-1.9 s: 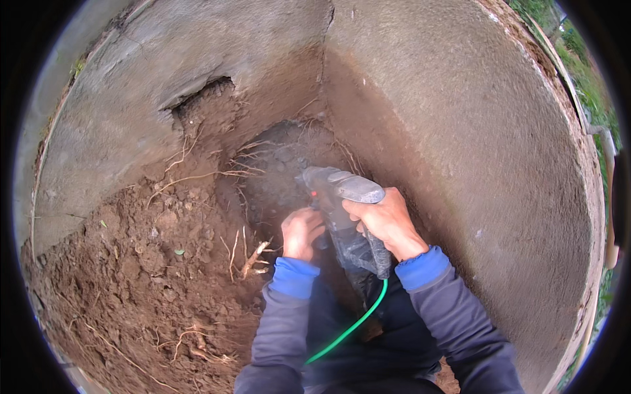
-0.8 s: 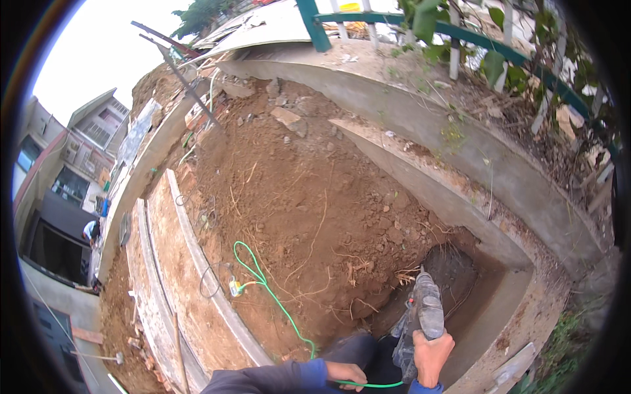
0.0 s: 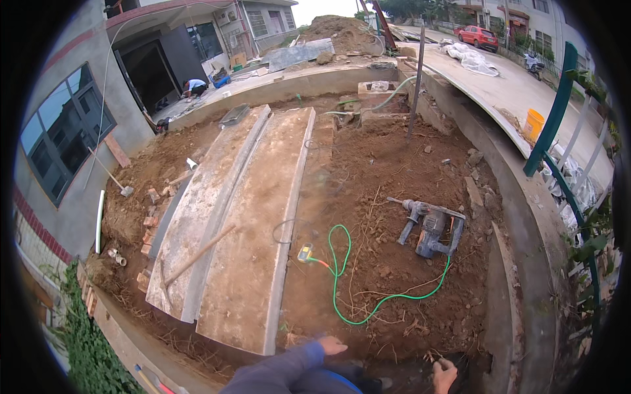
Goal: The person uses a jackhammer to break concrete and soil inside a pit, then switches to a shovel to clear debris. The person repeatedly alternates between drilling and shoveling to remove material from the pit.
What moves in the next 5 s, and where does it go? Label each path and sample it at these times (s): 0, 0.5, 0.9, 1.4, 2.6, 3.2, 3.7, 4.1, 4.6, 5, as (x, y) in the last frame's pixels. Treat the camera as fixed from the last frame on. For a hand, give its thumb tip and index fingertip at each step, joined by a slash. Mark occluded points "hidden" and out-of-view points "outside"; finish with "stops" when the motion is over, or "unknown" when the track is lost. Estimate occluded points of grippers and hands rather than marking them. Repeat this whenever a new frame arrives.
left hand: (346, 349)/(339, 346) (325, 326)/(323, 327) (307, 309)/(306, 315) (388, 314)/(390, 321) (314, 326)/(315, 326) outside outside outside outside outside
right hand: (437, 364)/(442, 360) outside outside outside outside outside (188, 333)/(186, 333) (207, 329)/(205, 331) (175, 331)/(172, 333) (158, 336)/(155, 337)

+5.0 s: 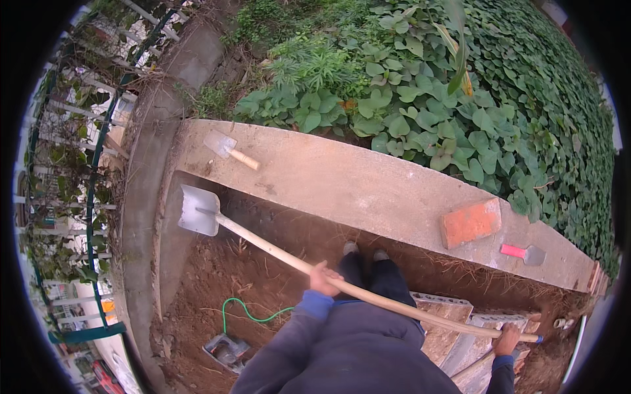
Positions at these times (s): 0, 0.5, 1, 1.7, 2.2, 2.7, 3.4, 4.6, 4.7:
long wooden-handled shovel: (330, 281) (327, 263) (376, 268) (349, 265) (336, 257) (340, 263) (328, 261) (314, 255) (314, 255)
left hand: (323, 260)/(321, 271) (365, 263)/(367, 269) (416, 265)/(419, 271) (366, 259)/(370, 264) (362, 253)/(366, 257) (375, 263)/(378, 268) (357, 262)/(358, 265) (336, 256)/(339, 262) (335, 256)/(337, 262)
right hand: (498, 334)/(502, 333) (514, 337)/(529, 331) (532, 317)/(538, 317) (500, 312)/(505, 308) (495, 312)/(502, 308) (507, 317)/(511, 311) (488, 314)/(493, 309) (469, 325)/(473, 322) (469, 325)/(473, 322)

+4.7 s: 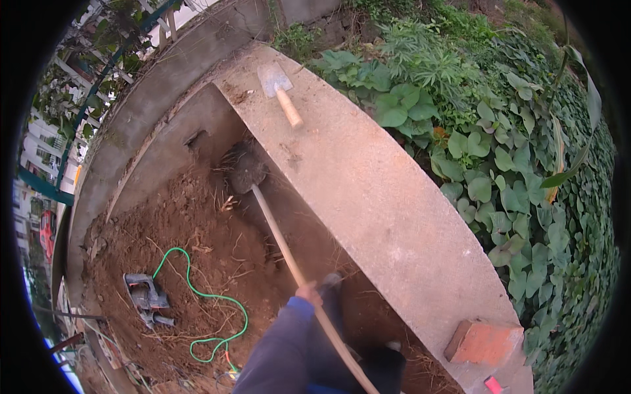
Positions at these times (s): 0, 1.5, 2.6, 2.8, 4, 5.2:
long wooden-handled shovel: (294, 268) (160, 341) (342, 312) (319, 287) (289, 273) (343, 323)
left hand: (315, 279)/(313, 288) (176, 332)/(186, 349) (382, 320)/(370, 334) (347, 282)/(341, 294) (316, 277)/(316, 285) (373, 340)/(374, 344)
right hand: outside (440, 388)/(448, 387) outside outside outside outside

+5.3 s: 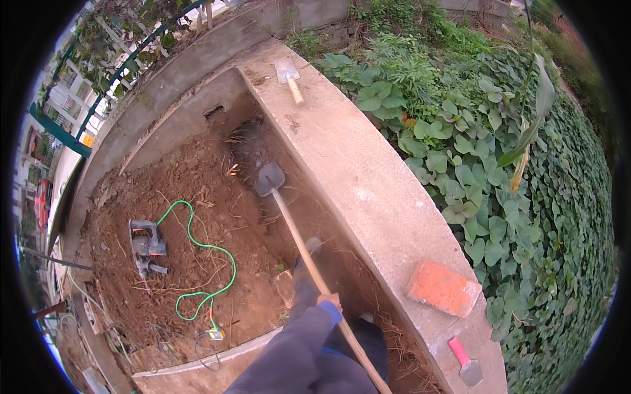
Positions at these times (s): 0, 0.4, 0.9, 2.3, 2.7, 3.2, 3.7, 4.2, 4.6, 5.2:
long wooden-handled shovel: (311, 264) (299, 252) (301, 247) (324, 245) (314, 239) (326, 256) (312, 267) (323, 267) (309, 254) (309, 251)
left hand: (335, 290)/(335, 294) (321, 271)/(319, 278) (329, 278)/(329, 286) (373, 280)/(373, 288) (375, 284)/(373, 291) (386, 305)/(385, 311) (344, 295)/(342, 299) (370, 312)/(370, 319) (338, 280)/(336, 287) (349, 294)/(347, 300)

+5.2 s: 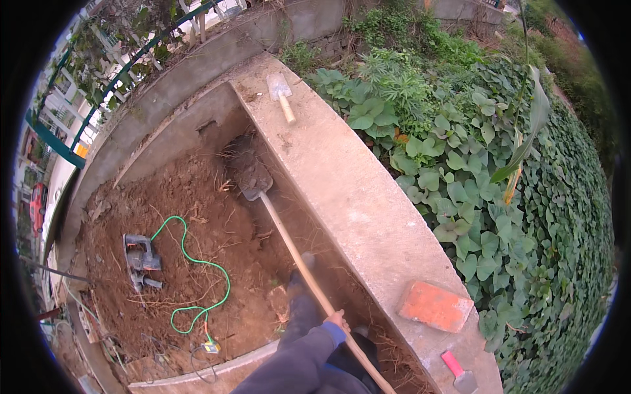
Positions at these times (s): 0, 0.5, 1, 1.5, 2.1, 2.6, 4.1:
long wooden-handled shovel: (302, 268) (298, 258) (207, 275) (204, 234) (367, 221) (385, 239) (370, 86)
left hand: (342, 310)/(341, 315) (357, 316)/(356, 322) (283, 308)/(280, 324) (289, 309)/(286, 325) (399, 328)/(394, 333) (401, 320)/(400, 323) (268, 349)/(270, 351)
right hand: outside outside (426, 375)/(432, 373) (423, 391)/(430, 390) outside outside (424, 335)/(432, 324)

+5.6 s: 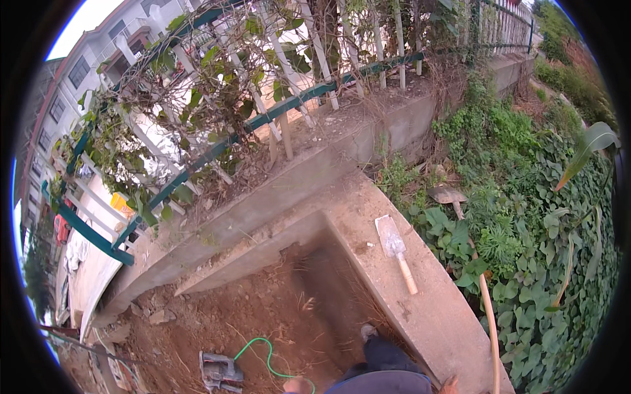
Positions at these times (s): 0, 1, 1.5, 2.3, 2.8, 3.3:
left hand: (305, 380)/(302, 377) (231, 293)/(233, 294) (187, 233)/(181, 235) (188, 243)/(181, 248) (187, 240)/(180, 246) (184, 237)/(183, 241)
right hand: (433, 386)/(447, 375) (379, 258)/(384, 253) (255, 203)/(252, 190) (252, 213)/(251, 200) (253, 213)/(250, 199) (243, 210)/(241, 194)

